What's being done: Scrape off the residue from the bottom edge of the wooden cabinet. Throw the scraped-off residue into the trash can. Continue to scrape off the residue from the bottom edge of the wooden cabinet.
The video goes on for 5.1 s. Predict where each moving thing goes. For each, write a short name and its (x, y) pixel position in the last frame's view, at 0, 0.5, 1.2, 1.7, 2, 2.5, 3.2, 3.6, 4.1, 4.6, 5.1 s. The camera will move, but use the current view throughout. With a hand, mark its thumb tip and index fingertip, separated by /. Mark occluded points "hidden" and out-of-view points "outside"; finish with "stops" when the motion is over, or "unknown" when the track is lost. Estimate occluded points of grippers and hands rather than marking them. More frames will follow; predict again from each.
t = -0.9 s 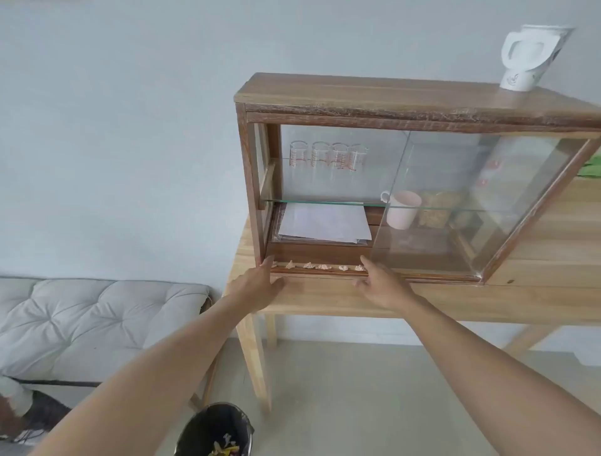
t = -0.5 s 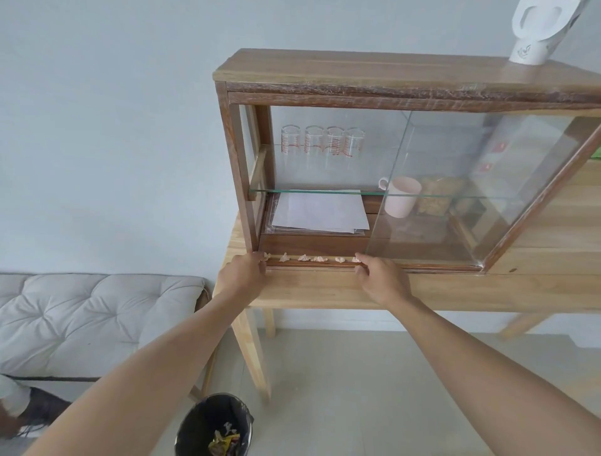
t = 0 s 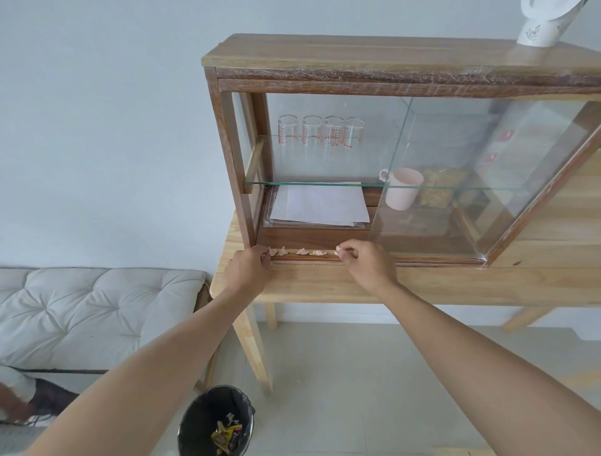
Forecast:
small pinkish residue scrap: (272, 252) (261, 255) (211, 295) (158, 368) (173, 397) hidden hidden hidden hidden hidden hidden
clump of pinkish residue scraps: (338, 251) (345, 253) (274, 298) (214, 370) (216, 397) hidden hidden hidden hidden hidden hidden
small pinkish residue scrap: (284, 251) (284, 251) (284, 251) (284, 251) (284, 251) (284, 251) (284, 251) (284, 251) (291, 251) (299, 252) (289, 252)
left hand: (263, 255)/(267, 250) (254, 258)/(256, 254) (207, 296)/(212, 296) (153, 371)/(160, 371) (166, 402)/(174, 403) (174, 412)/(172, 400) (174, 325)/(174, 302) (256, 273)/(254, 258) (302, 249)/(302, 242) (302, 250)/(302, 247) (283, 248)/(286, 248)
right hand: (341, 249)/(339, 250) (345, 250)/(347, 252) (273, 301)/(277, 303) (211, 371)/(216, 372) (215, 396)/(218, 397) (206, 414)/(212, 397) (200, 337)/(210, 324) (311, 269)/(312, 263) (318, 256)/(320, 245) (322, 255)/(321, 256) (321, 257)/(321, 258)

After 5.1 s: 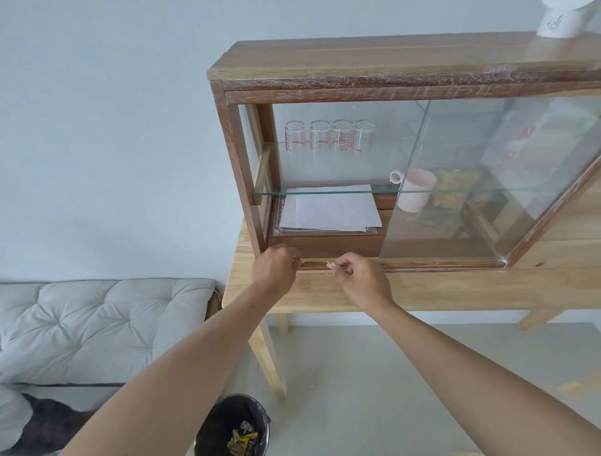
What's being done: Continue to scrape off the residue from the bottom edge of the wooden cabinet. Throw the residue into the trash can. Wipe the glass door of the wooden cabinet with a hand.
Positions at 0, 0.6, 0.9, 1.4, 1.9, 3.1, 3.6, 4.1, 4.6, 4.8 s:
sliding glass door: (484, 181) (484, 181) (484, 181) (484, 181) (484, 181) (484, 181) (484, 181) (484, 183) (436, 186) (399, 189)
small pinkish residue scrap: (301, 261) (296, 275) (287, 287) (243, 311) (193, 393) hidden hidden hidden hidden hidden
clump of pinkish residue scraps: (332, 265) (334, 276) (327, 281) (319, 282) (230, 383) hidden hidden hidden hidden hidden
left hand: (295, 258)/(298, 257) (293, 275)/(294, 276) (283, 289)/(285, 289) (240, 315)/(240, 313) (189, 397)/(189, 397) (195, 414)/(179, 388) (242, 275)/(221, 241) (277, 246)/(247, 206) (272, 245)/(244, 207) (270, 249)/(243, 208)
right hand: (334, 266)/(334, 267) (340, 277)/(339, 278) (328, 282)/(327, 284) (325, 286)/(318, 286) (231, 384)/(229, 386) (210, 411)/(224, 378) (303, 272)/(305, 264) (451, 226)/(468, 173) (395, 220)/(404, 166) (362, 223)/(360, 166)

